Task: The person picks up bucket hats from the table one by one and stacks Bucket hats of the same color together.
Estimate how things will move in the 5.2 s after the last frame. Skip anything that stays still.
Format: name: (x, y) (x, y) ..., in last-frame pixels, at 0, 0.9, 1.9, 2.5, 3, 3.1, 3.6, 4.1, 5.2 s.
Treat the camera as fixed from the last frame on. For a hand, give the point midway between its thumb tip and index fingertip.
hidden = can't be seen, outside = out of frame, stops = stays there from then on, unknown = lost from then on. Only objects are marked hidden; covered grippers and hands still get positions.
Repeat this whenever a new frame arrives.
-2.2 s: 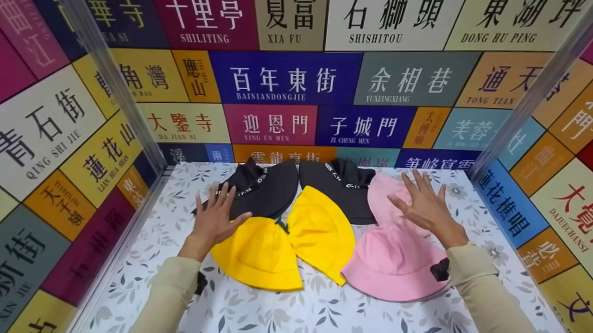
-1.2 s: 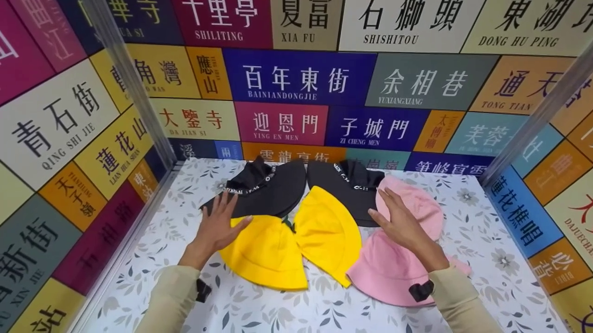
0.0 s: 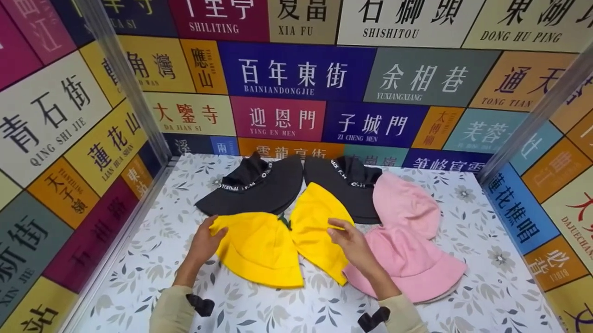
yellow bucket hat: (259, 247) (258, 248) (252, 255) (261, 242) (277, 239) (282, 239) (294, 240) (302, 243) (340, 239)
left hand: (227, 218) (217, 230) (216, 229) (219, 223) (240, 217) (242, 216) (252, 225) (263, 233) (295, 232)
right hand: (334, 221) (319, 246) (294, 269) (305, 253) (323, 246) (329, 244) (346, 239) (356, 237) (398, 232)

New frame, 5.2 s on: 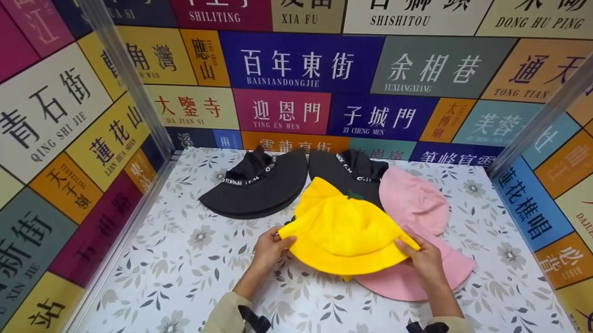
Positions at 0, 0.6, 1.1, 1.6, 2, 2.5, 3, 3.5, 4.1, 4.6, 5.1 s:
yellow bucket hat: (346, 235) (366, 235) (389, 240) (399, 243) (399, 242) (399, 243) (397, 243) (396, 243) (386, 242) (382, 241) (372, 242)
yellow bucket hat: (317, 193) (317, 193) (317, 193) (317, 193) (320, 216) (320, 215) (325, 208) (323, 214) (303, 217) (288, 213) (292, 206)
left hand: (300, 228) (307, 228) (308, 224) (299, 213) (301, 219) (308, 222) (331, 228) (318, 231) (296, 218) (282, 210) (281, 204)
right hand: (405, 228) (425, 226) (448, 232) (459, 236) (459, 236) (459, 239) (455, 239) (453, 239) (443, 239) (437, 238) (426, 236)

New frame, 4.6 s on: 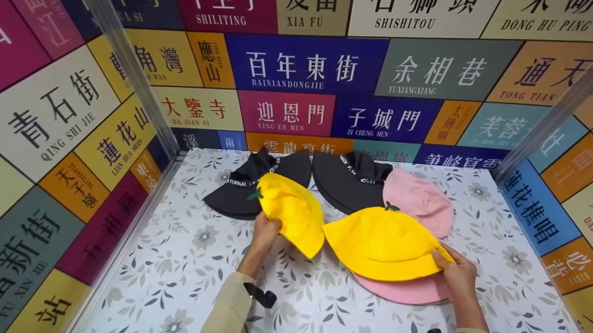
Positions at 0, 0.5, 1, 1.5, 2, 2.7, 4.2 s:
yellow bucket hat: (385, 243) (375, 245) (365, 247) (375, 257) (304, 260) (294, 251) (336, 267)
yellow bucket hat: (292, 211) (295, 206) (312, 206) (335, 214) (352, 244) (342, 254) (343, 232)
left hand: (285, 211) (285, 205) (301, 201) (319, 199) (343, 226) (334, 229) (303, 218)
right hand: (441, 240) (430, 239) (416, 235) (405, 233) (404, 235) (406, 229) (407, 239)

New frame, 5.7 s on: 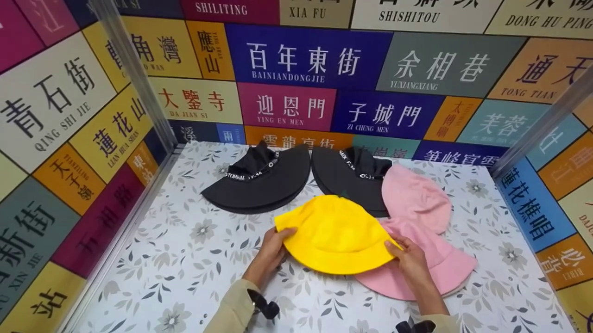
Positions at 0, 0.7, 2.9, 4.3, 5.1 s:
yellow bucket hat: hidden hidden (180, 258) (182, 244) (181, 245)
yellow bucket hat: (335, 234) (322, 231) (178, 241) (178, 228) (177, 227)
pink bucket hat with cream lining: (426, 258) (426, 258) (426, 258) (407, 251) (405, 246)
left hand: (302, 220) (301, 230) (160, 247) (145, 245) (207, 219)
right hand: (393, 233) (380, 231) (446, 225) (456, 248) (456, 240)

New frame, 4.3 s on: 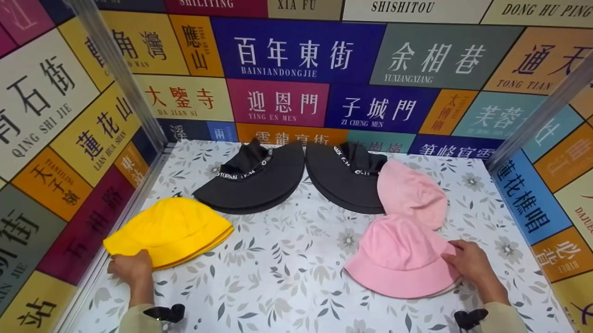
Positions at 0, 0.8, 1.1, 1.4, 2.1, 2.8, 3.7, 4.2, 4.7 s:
pink bucket hat with cream lining: (403, 256) (399, 253) (392, 249) (377, 242) (357, 239) (335, 227) (317, 232) (312, 243) (310, 246)
left hand: (136, 249) (199, 221) (224, 215) (268, 219) (308, 226) (294, 220) (277, 223) (276, 228) (273, 232)
right hand: (452, 243) (452, 236) (447, 226) (432, 222) (404, 220) (392, 214) (375, 225) (373, 236) (379, 236)

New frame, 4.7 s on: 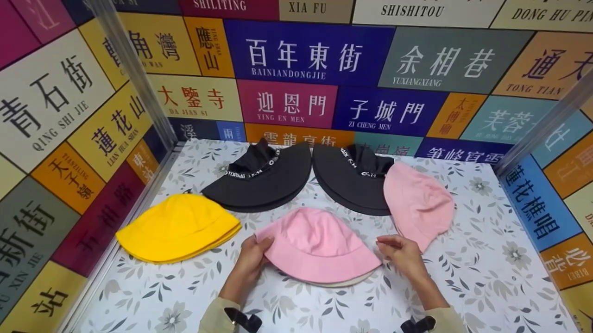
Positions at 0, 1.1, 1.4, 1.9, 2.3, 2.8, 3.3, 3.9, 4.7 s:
pale pink bucket hat: (419, 203) (419, 203) (418, 202) (421, 204) (425, 201) (433, 198) (429, 201) (403, 204) (349, 210)
left hand: (279, 231) (278, 232) (277, 232) (277, 232) (276, 230) (277, 230) (278, 230) (276, 226) (266, 221)
right hand: (384, 237) (432, 232) (427, 236) (426, 238) (436, 230) (444, 209) (438, 200) (423, 207) (376, 210)

